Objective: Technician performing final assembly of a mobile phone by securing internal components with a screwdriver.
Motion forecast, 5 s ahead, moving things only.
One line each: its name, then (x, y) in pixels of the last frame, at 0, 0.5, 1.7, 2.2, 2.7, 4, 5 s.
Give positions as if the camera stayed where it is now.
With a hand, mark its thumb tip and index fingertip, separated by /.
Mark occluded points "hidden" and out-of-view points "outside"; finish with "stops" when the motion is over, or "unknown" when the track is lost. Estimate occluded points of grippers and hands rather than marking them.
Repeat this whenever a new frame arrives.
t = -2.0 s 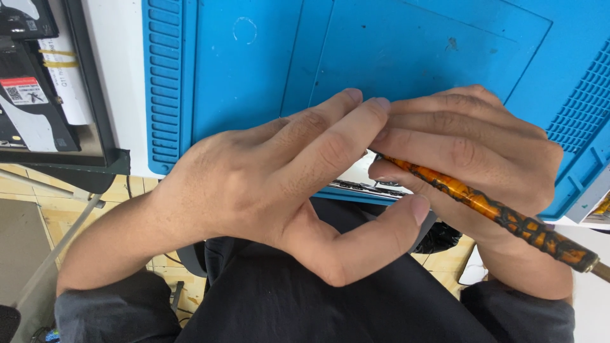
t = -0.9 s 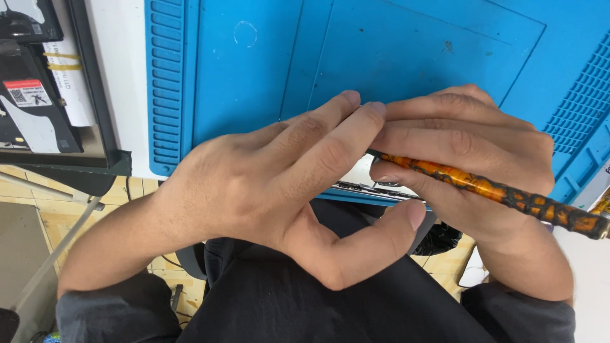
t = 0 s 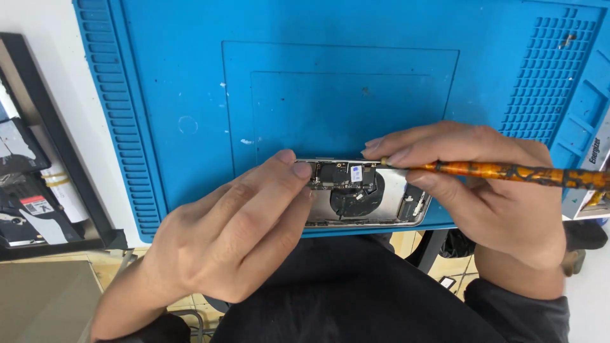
open silver phone housing: (351, 194) (353, 188) (366, 204) (366, 204) (363, 206) (370, 211) (382, 211)
black phone logic board: (334, 174) (339, 169) (349, 184) (351, 185) (350, 186) (355, 189) (361, 189)
orange and black screwdriver: (491, 171) (495, 198) (414, 104) (412, 111) (406, 111) (403, 112) (414, 106)
left hand: (302, 195)/(306, 190) (313, 191)/(311, 178) (327, 196)/(330, 190) (316, 191)/(337, 177) (310, 188)/(335, 174) (338, 205)/(331, 180) (347, 212)/(345, 179)
right hand: (407, 175)/(396, 160) (398, 194)/(385, 172) (389, 134)/(438, 72) (389, 133)/(445, 72) (386, 129)/(447, 72) (380, 137)/(446, 79) (384, 140)/(455, 80)

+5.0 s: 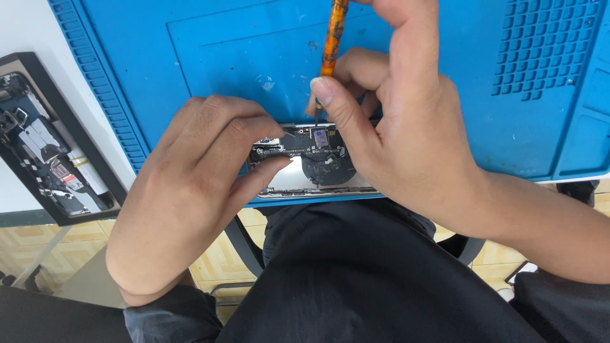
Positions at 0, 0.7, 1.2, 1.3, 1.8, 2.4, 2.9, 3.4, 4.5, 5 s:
open silver phone housing: (320, 162) (331, 143) (330, 130) (330, 130) (328, 128) (333, 145) (335, 155) (326, 146) (296, 188) (295, 263)
black phone logic board: (300, 141) (306, 124) (308, 120) (309, 118) (306, 115) (320, 134) (321, 145) (312, 133) (281, 163) (280, 243)
orange and black screwdriver: (334, 38) (527, 8) (489, 119) (489, 107) (490, 98) (465, 176) (452, 194) (442, 169) (323, 191) (348, 257)
left hand: (290, 167)/(277, 131) (297, 147)/(279, 114) (297, 144)/(281, 109) (297, 143)/(280, 107) (295, 139)/(277, 102) (303, 156)/(292, 116) (304, 153)/(291, 121) (298, 149)/(282, 116) (266, 173)/(241, 182) (264, 308)/(198, 292)
right hand: (317, 86)/outside (445, 63)/outside (415, 140)/(446, 103) (413, 133)/(446, 93) (414, 129)/(437, 87) (398, 178)/(368, 132) (407, 186)/(371, 147) (392, 178)/(360, 143) (324, 157)/(301, 157) (319, 224)/(331, 210)

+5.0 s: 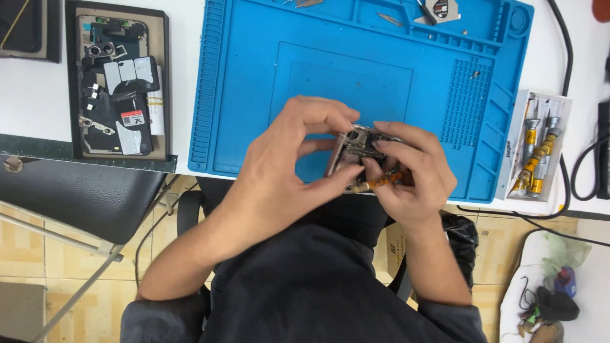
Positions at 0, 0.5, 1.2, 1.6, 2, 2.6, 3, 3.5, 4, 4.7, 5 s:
open silver phone housing: (370, 160) (382, 176) (392, 179) (402, 180) (406, 175) (407, 173) (408, 170) (438, 186) (397, 171) (388, 169) (392, 167)
black phone logic board: (364, 146) (386, 162) (396, 169) (402, 170) (403, 166) (402, 164) (402, 160) (451, 192) (419, 178) (408, 173) (414, 174)
orange and black screwdriver: (383, 180) (390, 207) (386, 213) (387, 214) (390, 212) (393, 211) (392, 207) (460, 238) (455, 222) (452, 223) (457, 214)
left hand: (360, 171)/(351, 133) (382, 181)/(360, 153) (382, 178)/(367, 151) (381, 175)/(368, 150) (375, 175)/(364, 152) (379, 183)/(374, 161) (388, 177)/(373, 152) (426, 176)/(403, 146) (401, 175)/(397, 170) (404, 179)/(392, 170) (404, 176)/(398, 171)
right hand: (368, 158)/(380, 147) (383, 174)/(402, 165) (386, 180)/(402, 171) (387, 183)/(401, 172) (390, 184)/(403, 171) (392, 182)/(403, 169) (393, 178)/(403, 167) (437, 201)/(477, 174) (411, 176)/(443, 160) (409, 173)/(437, 161) (422, 175)/(436, 155)

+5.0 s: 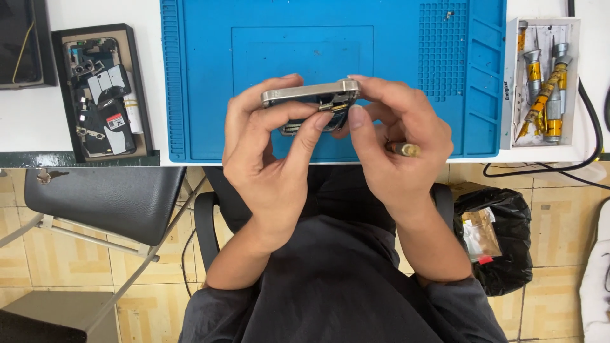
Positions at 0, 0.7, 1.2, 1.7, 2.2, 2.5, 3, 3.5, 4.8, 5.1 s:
open silver phone housing: (313, 107) (298, 76) (269, 71) (308, 110) (321, 130) (321, 124) (319, 124) (319, 126) (321, 139) (321, 139)
black phone logic board: (332, 108) (296, 73) (265, 71) (284, 98) (296, 126) (298, 131) (302, 136) (299, 136) (285, 158) (277, 174)
orange and black screwdriver: (398, 149) (322, 127) (292, 110) (325, 120) (334, 121) (358, 104) (336, 113) (332, 111) (313, 189) (310, 219)
left hand: (323, 113)/(312, 107) (303, 59)/(294, 66) (281, 60)/(274, 70) (286, 104)/(283, 100) (302, 119)/(292, 105) (300, 115)/(289, 101) (297, 119)/(288, 102) (293, 115)/(285, 100) (259, 168)/(256, 152) (232, 208)/(217, 177)
right hand: (353, 112)/(361, 86) (294, 133)/(332, 58) (272, 126)/(313, 52) (331, 145)/(327, 76) (355, 147)/(326, 93) (348, 117)/(342, 76) (324, 109)/(331, 90) (335, 97)/(330, 96) (290, 165)/(281, 138) (270, 200)/(266, 176)

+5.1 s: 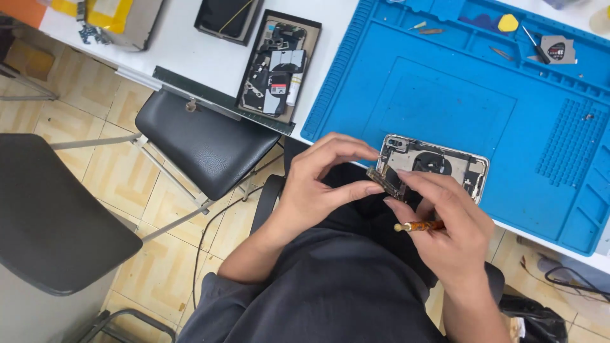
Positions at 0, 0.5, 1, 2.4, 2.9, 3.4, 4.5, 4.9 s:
open silver phone housing: (433, 169) (433, 169) (433, 169) (433, 169) (433, 169) (449, 156) (442, 156) (440, 155)
black phone logic board: (388, 182) (282, 117) (265, 47) (251, 57) stops
orange and black screwdriver: (425, 226) (393, 266) (446, 287) (506, 288) outside hidden hidden hidden
left hand: (379, 187)/(378, 159) (270, 141)/(267, 126) (252, 51)/(258, 43) unknown
right hand: (390, 197)/(404, 176) (380, 232)/(387, 221) (432, 263)/(431, 252) (497, 293)/(498, 277) outside outside (510, 130)/(498, 127) (501, 129)/(497, 127)

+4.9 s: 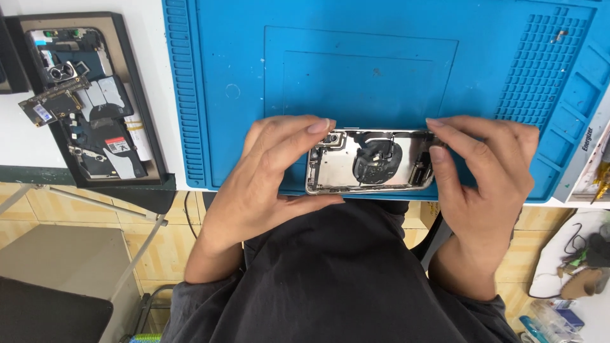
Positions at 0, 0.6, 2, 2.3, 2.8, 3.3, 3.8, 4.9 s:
open silver phone housing: (372, 161) (370, 157) (369, 159) (372, 166) (358, 132) (390, 160) (424, 195) (408, 180)
silver screwdriver wrapped in yellow tape: (603, 179) (603, 179) (603, 179) (603, 179) (603, 179) (603, 179) outside (490, 226)
left hand: (343, 201)/(323, 129) (340, 198)/(317, 117) (341, 187)/(322, 130) (336, 188)/(321, 162) (352, 204)/(311, 109) (399, 220)/(415, 127) (413, 231)/(459, 171) (407, 217)/(416, 150)
right hand: (437, 141)/(432, 129) (370, 207)/(365, 165) (400, 155)/(407, 147) (444, 157)/(431, 136) (406, 213)/(398, 190) (450, 273)/(438, 235) outside (504, 217)/(573, 280)

